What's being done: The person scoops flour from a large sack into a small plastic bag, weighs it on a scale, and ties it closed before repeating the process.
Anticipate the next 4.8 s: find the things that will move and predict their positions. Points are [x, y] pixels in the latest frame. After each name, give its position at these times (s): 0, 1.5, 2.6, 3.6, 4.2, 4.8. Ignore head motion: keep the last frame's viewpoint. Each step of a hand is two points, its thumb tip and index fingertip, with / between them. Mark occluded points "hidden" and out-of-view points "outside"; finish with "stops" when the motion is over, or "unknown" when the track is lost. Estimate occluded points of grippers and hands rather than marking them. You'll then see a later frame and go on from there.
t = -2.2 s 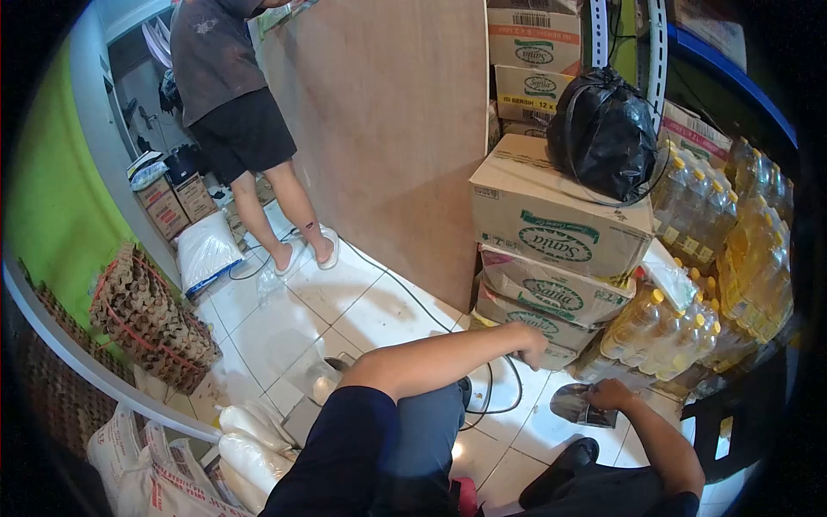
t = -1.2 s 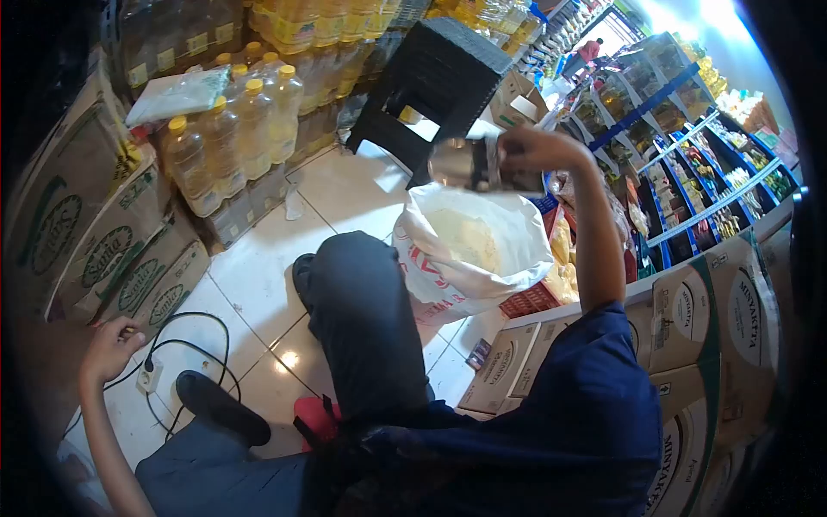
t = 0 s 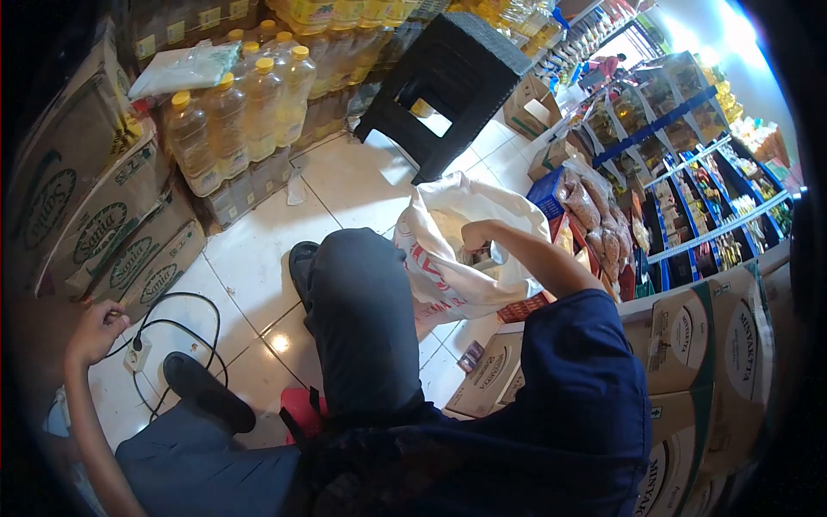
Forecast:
metal scoop: [481, 255] [478, 232] [453, 170] hidden hidden hidden
right hand: [466, 253]/[475, 251] [479, 218]/[490, 226] [476, 150]/[481, 167] unknown

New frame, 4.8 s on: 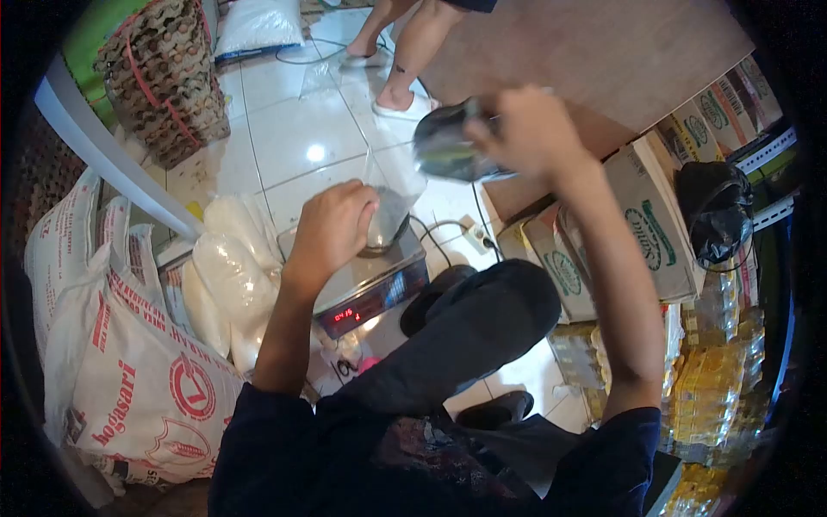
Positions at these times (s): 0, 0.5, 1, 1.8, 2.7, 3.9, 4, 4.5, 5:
metal scoop: [459, 142] [663, 284] [613, 335] [606, 329] [609, 332] [609, 337] [609, 338] [594, 345] [524, 377]
left hand: [370, 206]/[370, 204] [516, 202]/[532, 187] [644, 312]/[646, 309] [614, 285]/[609, 282] [660, 300]/[648, 305] [669, 275]/[647, 283] [666, 280]/[651, 288] [633, 292]/[616, 285] [523, 280]/[522, 274]
right hand: [478, 129]/[493, 121] [690, 292]/[681, 304] [620, 347]/[615, 350] [615, 346]/[611, 350] [619, 347]/[617, 350] [618, 349]/[616, 353] [618, 350]/[616, 354] [603, 357]/[602, 361] [532, 389]/[533, 386]

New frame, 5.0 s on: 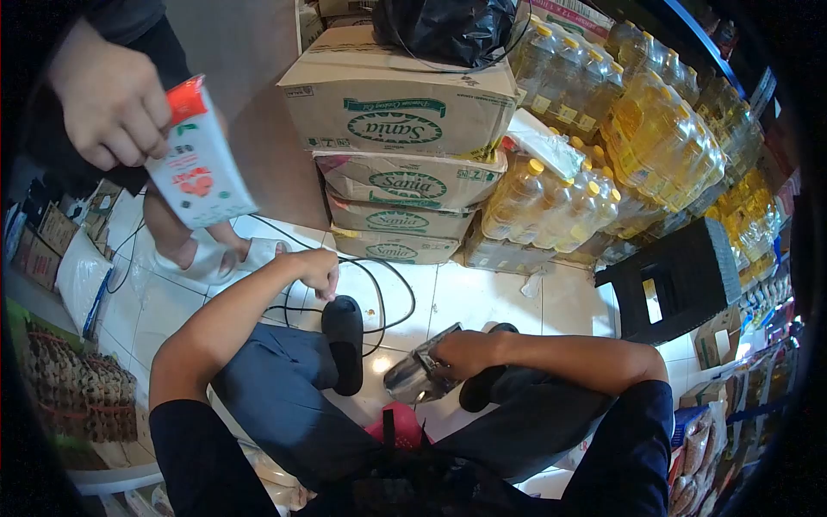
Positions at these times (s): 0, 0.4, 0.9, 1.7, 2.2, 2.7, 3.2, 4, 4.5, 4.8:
metal scoop: [421, 370] [418, 362] [424, 369] [416, 379] [410, 355] [428, 337] stops
left hand: [330, 300]/[328, 293] [320, 301]/[308, 305] [313, 271]/[314, 254] [335, 257]/[328, 258] [384, 185]/[372, 209] [385, 138]/[411, 162] [418, 170]/[417, 175] [403, 139]/[397, 172] [424, 162]/[424, 174] [424, 151]/[416, 180]
right hand: [438, 374]/[444, 364] [434, 370]/[446, 358] [431, 380]/[426, 368] [431, 385]/[421, 367] [427, 365]/[441, 345] [444, 353]/[460, 338] [444, 353]/[459, 340] [444, 352]/[459, 339] [445, 349]/[458, 339] [450, 348]/[457, 336]

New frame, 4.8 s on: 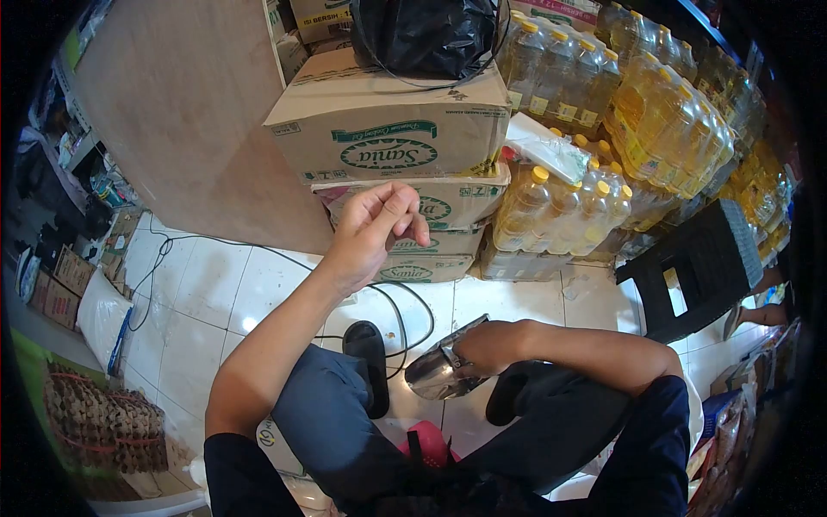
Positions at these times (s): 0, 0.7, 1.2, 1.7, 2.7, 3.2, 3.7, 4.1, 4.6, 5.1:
left hand: [409, 187]/[406, 218] [416, 203]/[415, 202] [420, 209]/[422, 216] [384, 179]/[387, 214] [421, 209]/[426, 223] [431, 224]/[426, 228] [428, 211]/[420, 248] [441, 228]/[432, 237] [427, 220]/[429, 235] [431, 216]/[432, 237]

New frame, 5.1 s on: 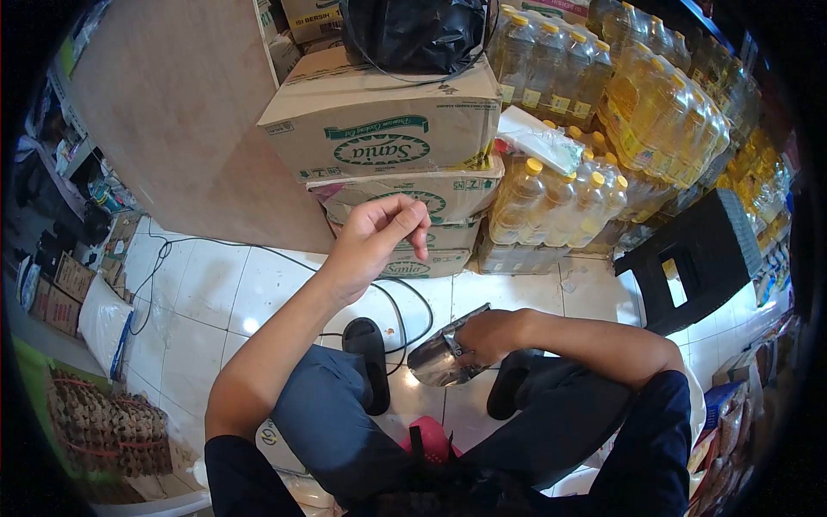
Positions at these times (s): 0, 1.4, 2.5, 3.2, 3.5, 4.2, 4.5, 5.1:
metal scoop: [448, 353] [480, 317] [641, 399] [654, 401] [658, 406] [696, 379] [692, 309] [440, 199]
left hand: [421, 207]/[423, 229] [408, 211]/[399, 176] [425, 247]/[424, 211] [423, 248]/[425, 215] [420, 251]/[420, 213] [406, 255]/[412, 217] [398, 255]/[403, 217] [126, 408]/[118, 389]
right hand: [461, 365]/[478, 350] [479, 312]/[501, 303] [637, 396]/[642, 394] [663, 396]/[664, 406] [670, 406]/[671, 415] [714, 374]/[709, 383] [713, 301]/[708, 314] [455, 163]/[471, 182]

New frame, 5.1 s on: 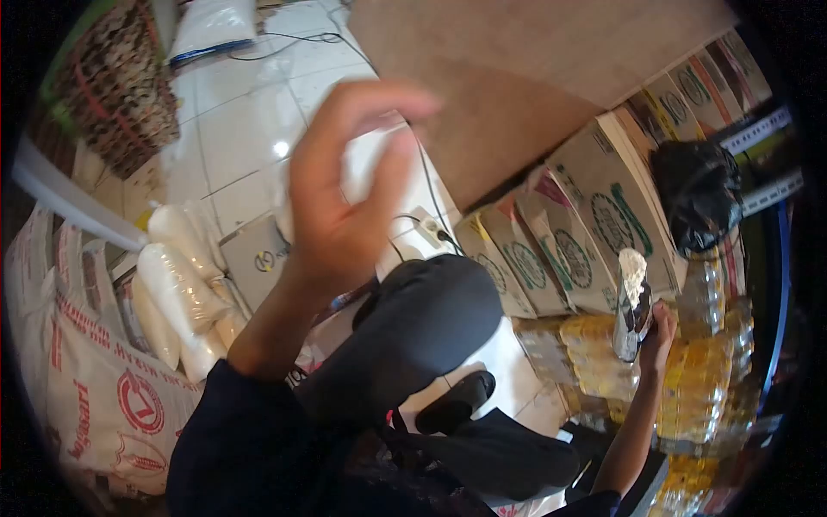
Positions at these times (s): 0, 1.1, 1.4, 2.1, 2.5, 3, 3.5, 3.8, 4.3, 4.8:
metal scoop: [632, 305] [297, 146] [320, 133] [709, 326] outside outside [524, 510] outside outside outside
small clear plastic bag: hidden [270, 204] [274, 205] [408, 279] hidden hidden hidden hidden hidden hidden
left hand: [396, 135]/[418, 105] [255, 188]/[254, 198] [255, 187]/[250, 200] [471, 192]/[445, 203] [593, 232]/[591, 227] [605, 293]/[595, 277] [558, 227]/[556, 227] [558, 233]/[556, 231] [557, 246]/[555, 244] [562, 255]/[558, 253]
right hand: [659, 305]/[652, 319] [286, 151]/[302, 138] [314, 120]/[338, 108] [732, 351]/[717, 358] outside outside [532, 502]/[527, 506] outside outside outside

